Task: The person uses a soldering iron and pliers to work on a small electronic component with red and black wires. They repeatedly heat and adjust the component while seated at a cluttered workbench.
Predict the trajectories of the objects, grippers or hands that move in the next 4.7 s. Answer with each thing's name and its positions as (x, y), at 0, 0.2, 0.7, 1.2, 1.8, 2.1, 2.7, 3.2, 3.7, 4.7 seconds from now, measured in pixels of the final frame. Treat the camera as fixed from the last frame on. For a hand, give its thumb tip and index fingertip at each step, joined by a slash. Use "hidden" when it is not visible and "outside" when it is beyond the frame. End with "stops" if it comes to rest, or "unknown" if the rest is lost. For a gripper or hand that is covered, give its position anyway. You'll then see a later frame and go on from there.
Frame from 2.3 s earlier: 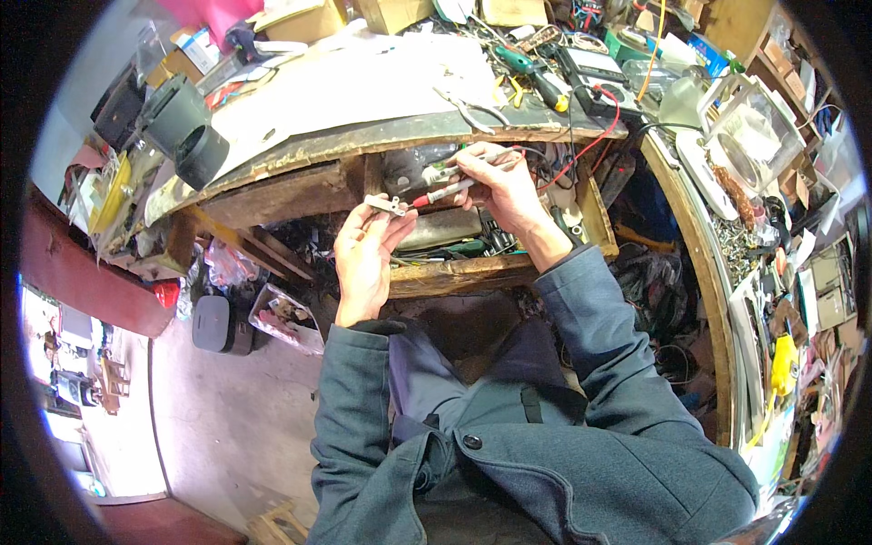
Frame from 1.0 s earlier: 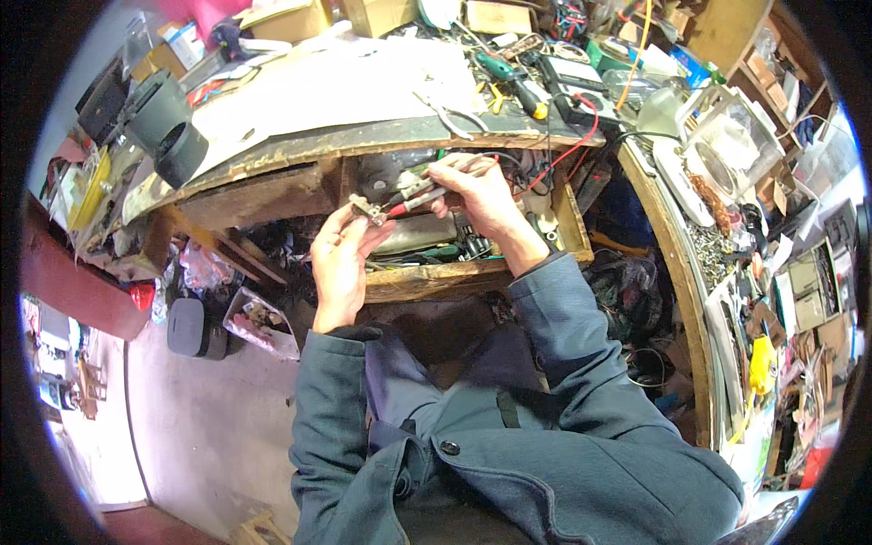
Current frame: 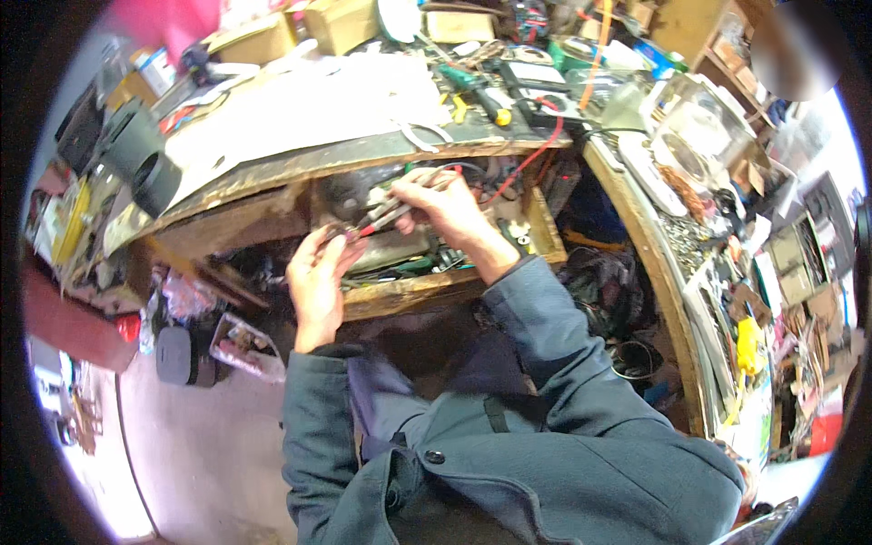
right hand: (398, 187)/(396, 196) (402, 187)/(397, 193) (399, 188)/(394, 195) (398, 189)/(395, 196) (396, 191)/(394, 198) (395, 192)/(394, 198) (392, 196)/(391, 205) (392, 198)/(388, 201) (392, 198)/(391, 204) (384, 203)/(380, 207)

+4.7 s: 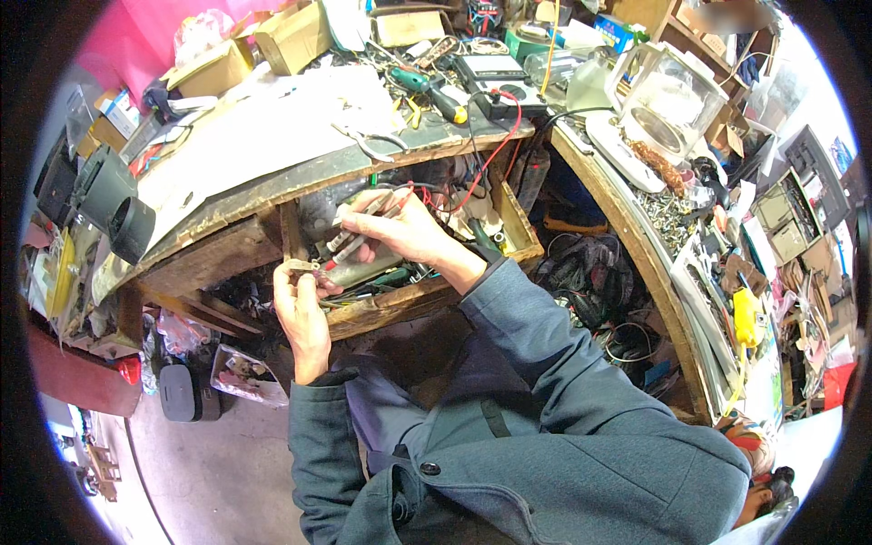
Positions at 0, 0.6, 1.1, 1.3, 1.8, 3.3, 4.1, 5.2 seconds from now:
small metal electronic component: (307, 270) (312, 260) (313, 256) (317, 257) (319, 259) (318, 253) stops
red multimeter test probe: (352, 247) (352, 240) (356, 234) (364, 229) (373, 217) (332, 233) stops
black multimeter test probe: (343, 237) (343, 231) (349, 223) (358, 214) (371, 198) (369, 275) stops
needle-nose pliers: (365, 140) (365, 140) (365, 140) (365, 140) (365, 140) (365, 142) (379, 118) (364, 266)
right hand: (347, 220)/(345, 225) (355, 208)/(358, 217) (365, 191)/(365, 203) (375, 181)/(371, 195) (380, 172)/(379, 184) (366, 146)/(377, 134) (371, 128)/(380, 124) (389, 289)/(400, 278)

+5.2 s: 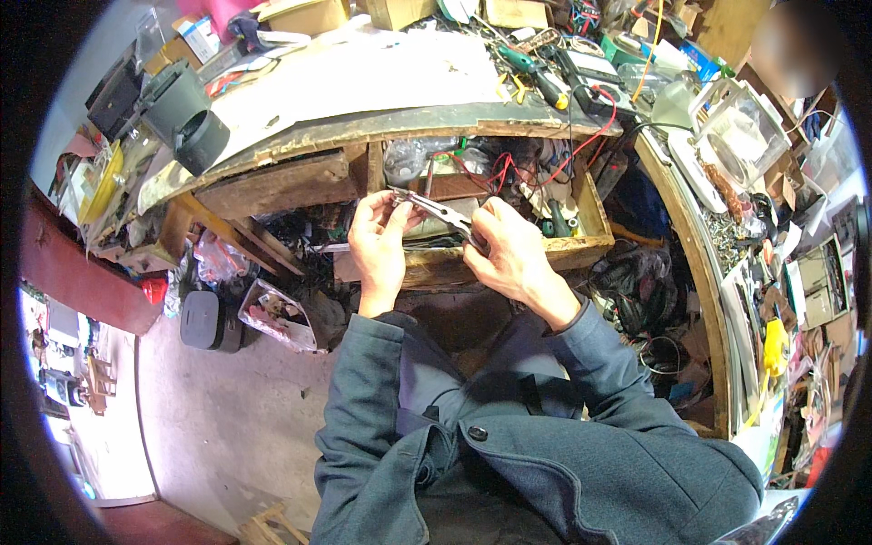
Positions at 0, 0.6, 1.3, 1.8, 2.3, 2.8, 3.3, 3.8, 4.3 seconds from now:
needle-nose pliers: (450, 218) (453, 218) (440, 215) (442, 218) (442, 217) (496, 115) (483, 105) stops
right hand: (472, 244)/(485, 235) (472, 241)/(484, 229) (470, 249)/(472, 238) (471, 250)/(474, 243) (471, 250)/(473, 242) (496, 132)/(509, 119) (443, 203)/(453, 193) (438, 192)/(441, 187) (416, 195)/(438, 192)

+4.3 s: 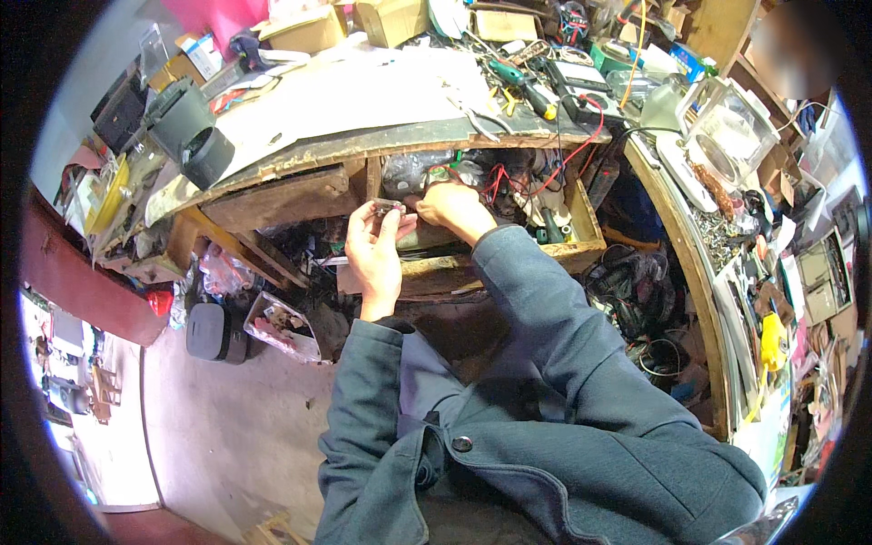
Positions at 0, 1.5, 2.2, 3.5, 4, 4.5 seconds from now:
red multimeter test probe: hidden (422, 193) (462, 179) (452, 190) stops
black multimeter test probe: hidden (434, 201) (459, 194) (450, 202) stops
right hand: (416, 207)/(437, 204) (426, 215)/(427, 206) (459, 176)/(453, 176) (445, 184)/(443, 187) (450, 181)/(445, 184) (452, 179)/(448, 185)

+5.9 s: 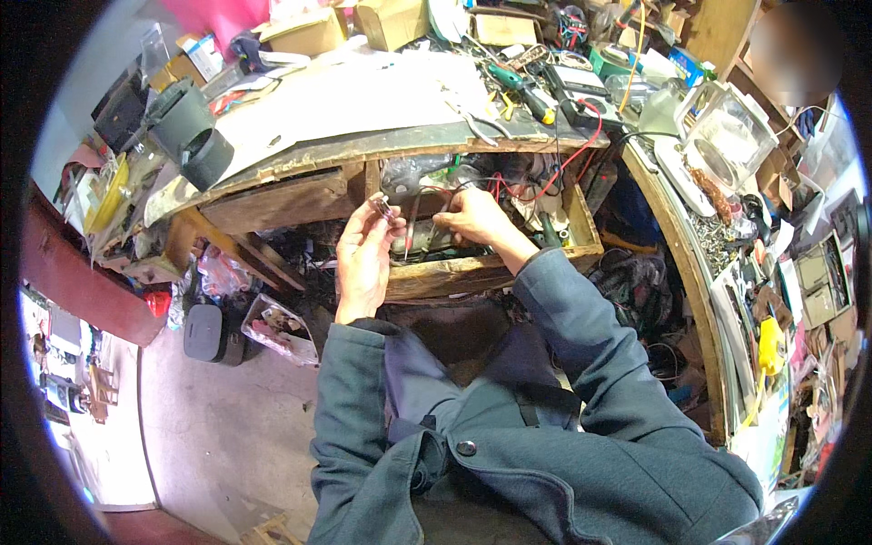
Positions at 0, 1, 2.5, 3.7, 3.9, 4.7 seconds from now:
black multimeter test probe: (447, 218) (446, 240) (446, 240) (446, 240) (446, 240) hidden
needle-nose pliers: (473, 123) (497, 97) (428, 230) (465, 122) stops
right hand: (438, 221)/(450, 223) (488, 113)/(493, 114) (457, 250)/(458, 243) (462, 127)/(473, 115) (436, 164)/(447, 160) (408, 221)/(417, 206)

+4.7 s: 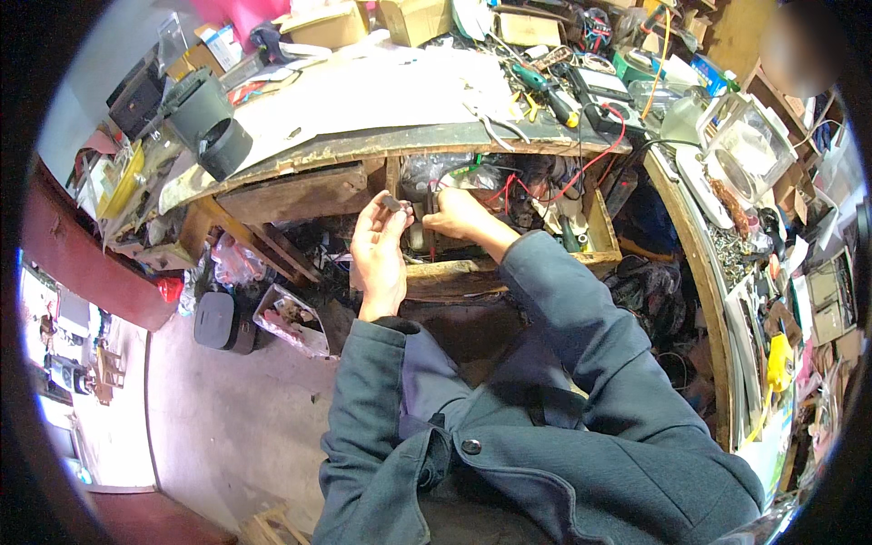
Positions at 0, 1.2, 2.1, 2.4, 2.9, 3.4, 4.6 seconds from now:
red multimeter test probe: (431, 211) (461, 184) (464, 187) stops
right hand: (427, 218)/(436, 204) (457, 182)/(455, 185) (459, 185)/(456, 187) (457, 182)/(456, 187) (467, 178)/(463, 184) (468, 176)/(466, 182) (474, 172)/(472, 181)

